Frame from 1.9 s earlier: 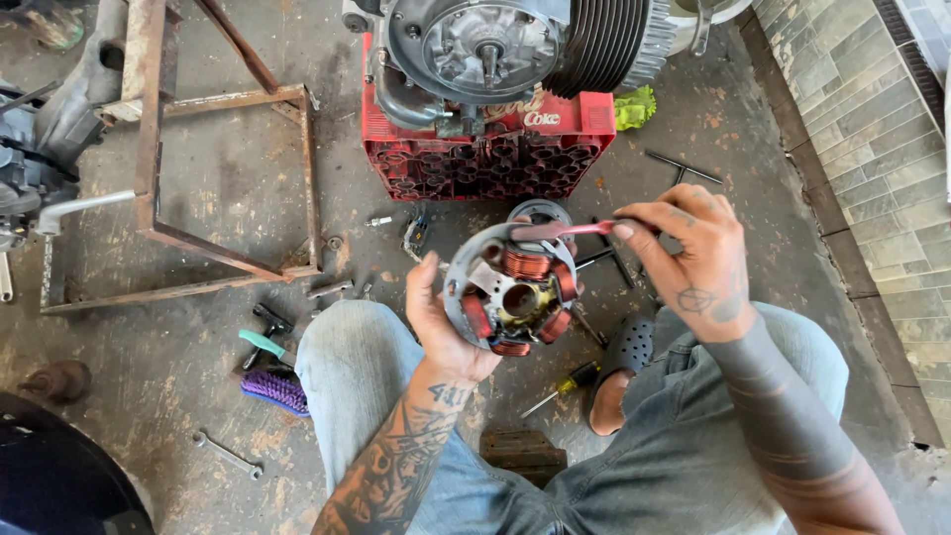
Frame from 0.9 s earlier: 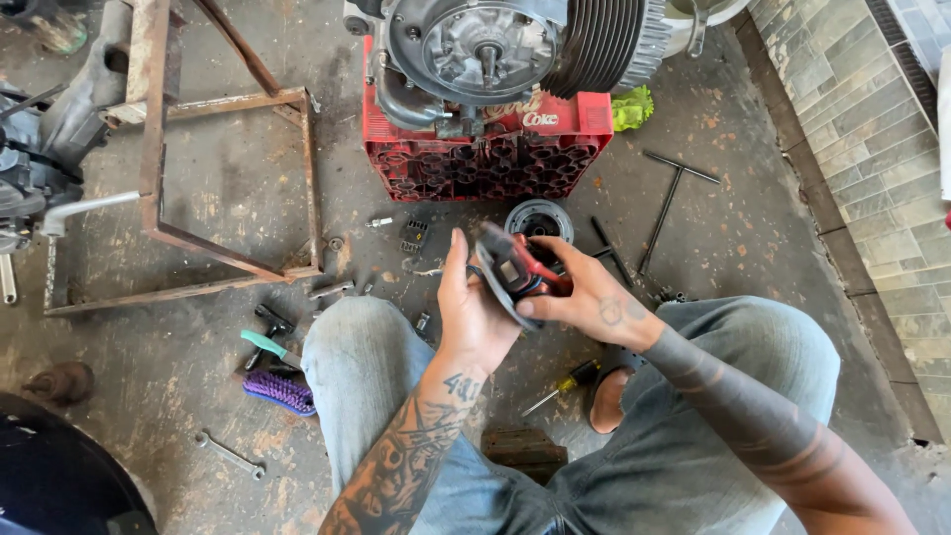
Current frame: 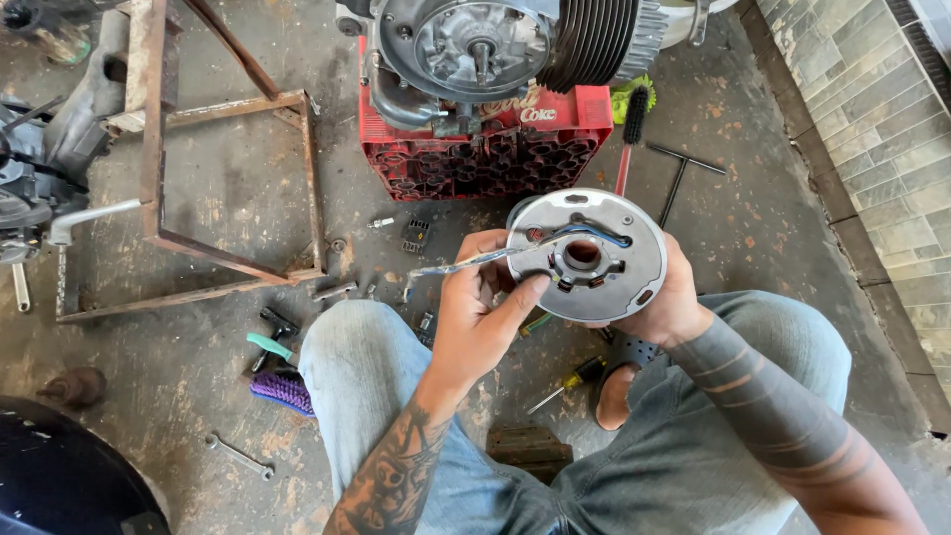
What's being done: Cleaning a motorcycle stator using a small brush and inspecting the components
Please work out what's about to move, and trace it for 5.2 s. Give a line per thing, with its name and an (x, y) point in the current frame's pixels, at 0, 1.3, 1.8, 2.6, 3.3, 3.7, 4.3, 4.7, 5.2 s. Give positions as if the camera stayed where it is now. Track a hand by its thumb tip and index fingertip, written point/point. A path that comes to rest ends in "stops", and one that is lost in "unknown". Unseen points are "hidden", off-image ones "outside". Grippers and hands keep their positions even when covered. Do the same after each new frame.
round stator with copper coils: (585, 256) (549, 261) (496, 273) (560, 340) (554, 326) (557, 324) (558, 329) (559, 322) (547, 318)
small red-handled brush: (626, 156) (601, 203) (540, 239) (595, 274) (615, 270) (617, 249) (609, 257) (603, 255) (585, 249)
left hand: (553, 282)/(529, 240) (602, 333)/(505, 213) (471, 298)/(496, 243) (525, 335)/(594, 315) (532, 314)/(572, 330) (534, 315)/(577, 318) (545, 321)/(590, 312) (529, 309)/(579, 287) (497, 296)/(562, 269)
right hand: (631, 209)/(603, 244) (568, 280)/(562, 244) (615, 252)/(550, 243) (603, 253)/(598, 246) (634, 245)/(636, 232) (633, 228)/(644, 217) (619, 236)/(627, 224) (614, 240)/(618, 224) (601, 232)/(609, 224)

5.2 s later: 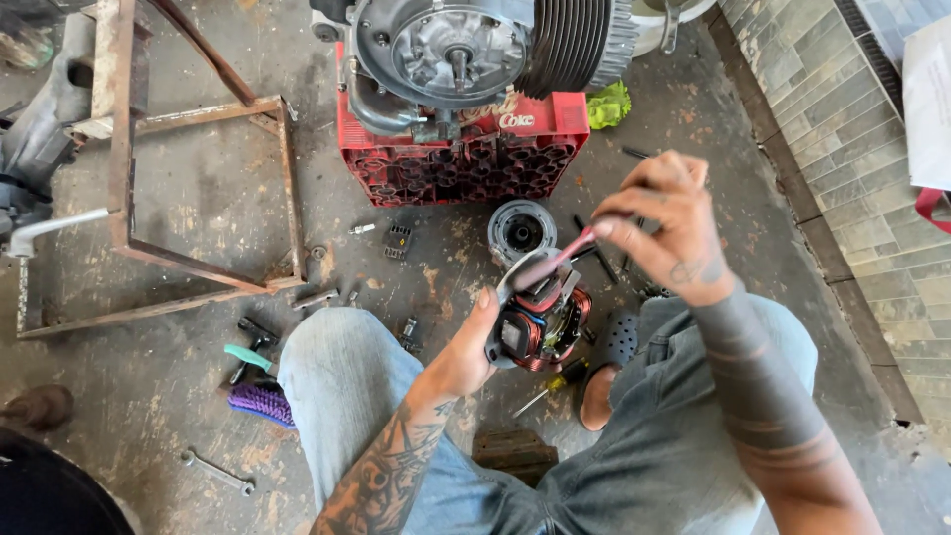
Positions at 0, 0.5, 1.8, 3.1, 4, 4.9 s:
round stator with copper coils: (538, 315) (539, 322) (526, 301) (467, 274) (445, 256) (431, 252)
small red-handled brush: (574, 245) (579, 236) (585, 220) (571, 215) (489, 307) (481, 301)
left hand: (488, 293)/(551, 266) (472, 268)/(557, 249) (471, 275)/(541, 242) (388, 258)/(487, 204) (372, 248)/(464, 191) (356, 247)/(415, 186)
right hand: (589, 229)/(597, 220) (597, 218)/(603, 211) (603, 201)/(611, 197) (599, 210)/(607, 202) (516, 292)/(528, 273) (508, 295)/(527, 289)

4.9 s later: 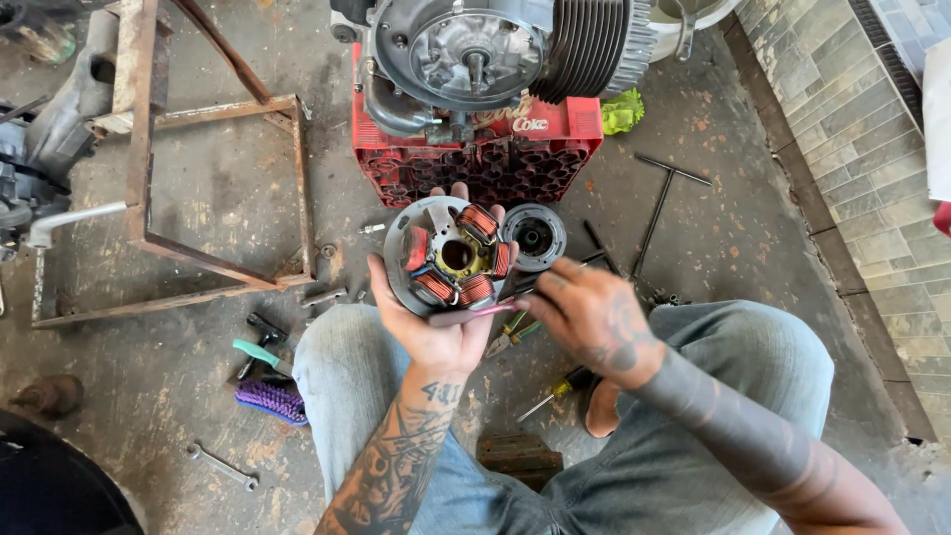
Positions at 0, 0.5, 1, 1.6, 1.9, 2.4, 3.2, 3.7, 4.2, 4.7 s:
round stator with copper coils: (450, 259) (454, 271) (418, 260) (556, 325) (572, 348) (570, 340) (517, 294) (478, 274) (496, 273) (507, 273)
small red-handled brush: (498, 309) (470, 328) (543, 298) (606, 240) (590, 281) (591, 275) (600, 238) (585, 255) (536, 219) (552, 220)
left hand: (376, 252)/(436, 193) (389, 299)/(423, 230) (363, 273)/(407, 213) (526, 276)/(578, 288) (555, 284)/(596, 305) (544, 291)/(585, 301) (448, 292)/(535, 242) (404, 267)/(472, 208) (430, 261)/(487, 233) (442, 254)/(473, 237)
right hand: (525, 303)/(544, 298) (493, 340)/(505, 350) (556, 301)/(581, 299) (627, 222)/(612, 226) (598, 264)/(604, 255) (600, 263)/(611, 253) (610, 226)/(627, 249) (606, 254)/(622, 278) (517, 289)/(512, 242) (541, 299)/(528, 272)

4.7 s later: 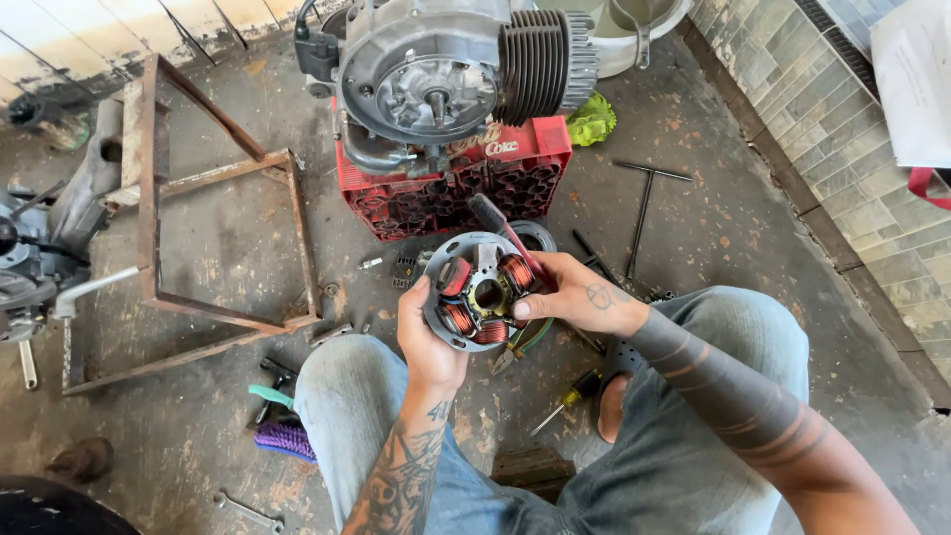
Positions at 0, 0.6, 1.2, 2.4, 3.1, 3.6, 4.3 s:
small red-handled brush: (513, 238) (491, 334) (476, 350) (549, 248) (534, 295) (523, 282) (500, 307)
left hand: (418, 281)/(446, 262) (445, 292)/(489, 276) (434, 276)/(484, 269) (403, 269)/(455, 240) (410, 274)/(459, 264) (406, 267)/(455, 260) (430, 287)/(465, 276)
right hand: (509, 312)/(498, 288) (499, 333)/(510, 308) (500, 361)/(491, 302) (571, 254)/(563, 234) (545, 297)/(538, 278) (536, 287)/(531, 267) (519, 318)/(512, 302)

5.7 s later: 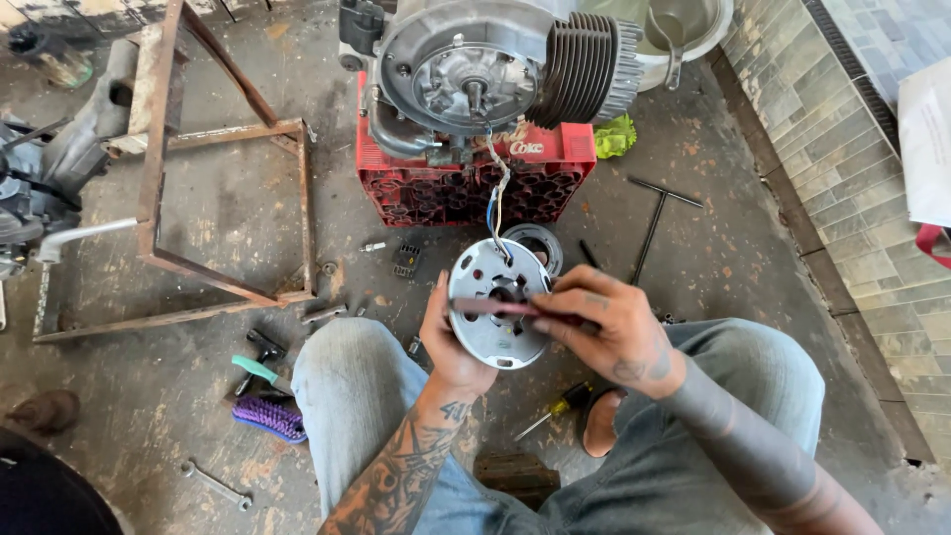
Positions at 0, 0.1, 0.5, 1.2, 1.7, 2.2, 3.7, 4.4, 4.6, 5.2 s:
round stator with copper coils: (501, 303) (501, 303) (499, 299) (504, 313) (507, 312) (469, 279) (457, 281) (486, 297) (487, 297) (501, 309)
small red-handled brush: (520, 309) (531, 294) (542, 264) (564, 259) (552, 266) (559, 286) (517, 326) (565, 283) (561, 290) (595, 266)
left hand: (447, 279)/(485, 264) (447, 278)/(483, 266) (443, 262)/(496, 247) (444, 259)/(524, 247) (452, 267)/(521, 252) (392, 256)/(476, 241) (407, 256)/(473, 232) (438, 271)/(480, 244) (442, 269)/(480, 244) (451, 254)/(531, 257)
right hand: (537, 324)/(532, 305) (548, 308)/(544, 291) (560, 278)/(556, 261) (572, 269)/(572, 259) (562, 279)/(560, 269) (584, 297)/(572, 287) (543, 341)/(535, 327) (589, 289)/(580, 278) (584, 297)/(579, 283) (613, 262)/(610, 248)

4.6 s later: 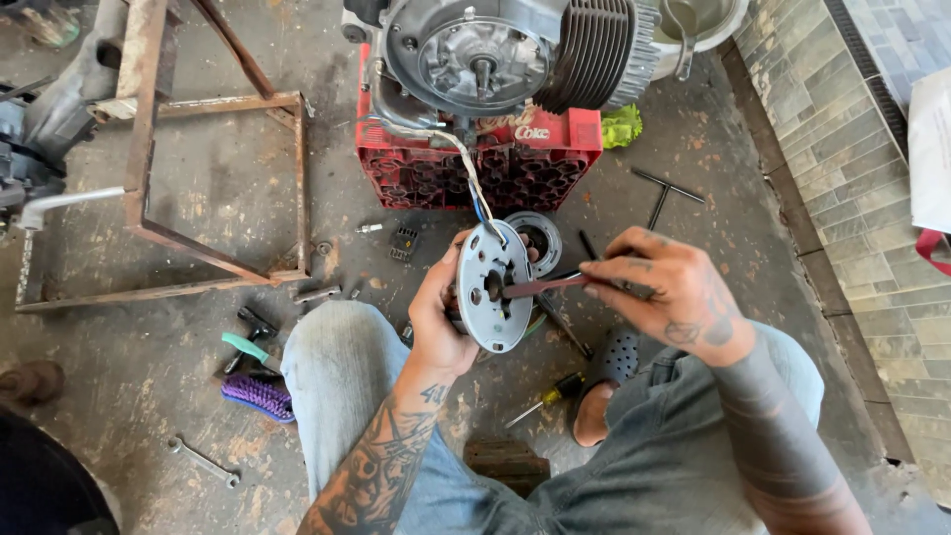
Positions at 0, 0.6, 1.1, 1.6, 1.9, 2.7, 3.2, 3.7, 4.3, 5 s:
round stator with copper coils: (492, 285) (507, 298) (509, 299) (531, 319) (515, 304) (531, 346) (526, 320) (471, 274) (478, 290) (470, 287)
small red-handled brush: (569, 281) (605, 258) (581, 275) (611, 264) (576, 272) (610, 294) (604, 287) (536, 311) stops
left hand: (448, 255)/(486, 230) (458, 239)/(539, 246) (463, 241)/(535, 246) (505, 267)/(554, 279) (472, 258)/(527, 258) (533, 300)/(554, 321) (503, 280)/(545, 271) (425, 260)/(454, 217) (429, 282)/(462, 238) (417, 275)/(452, 228)
right hand: (592, 289)/(588, 275) (623, 255)/(621, 240) (590, 276)/(587, 262) (632, 267)/(625, 244) (597, 278)/(590, 254) (621, 303)/(600, 286) (624, 285)/(614, 267) (562, 340)/(555, 318) (564, 337)/(552, 331) (557, 346)/(550, 330)

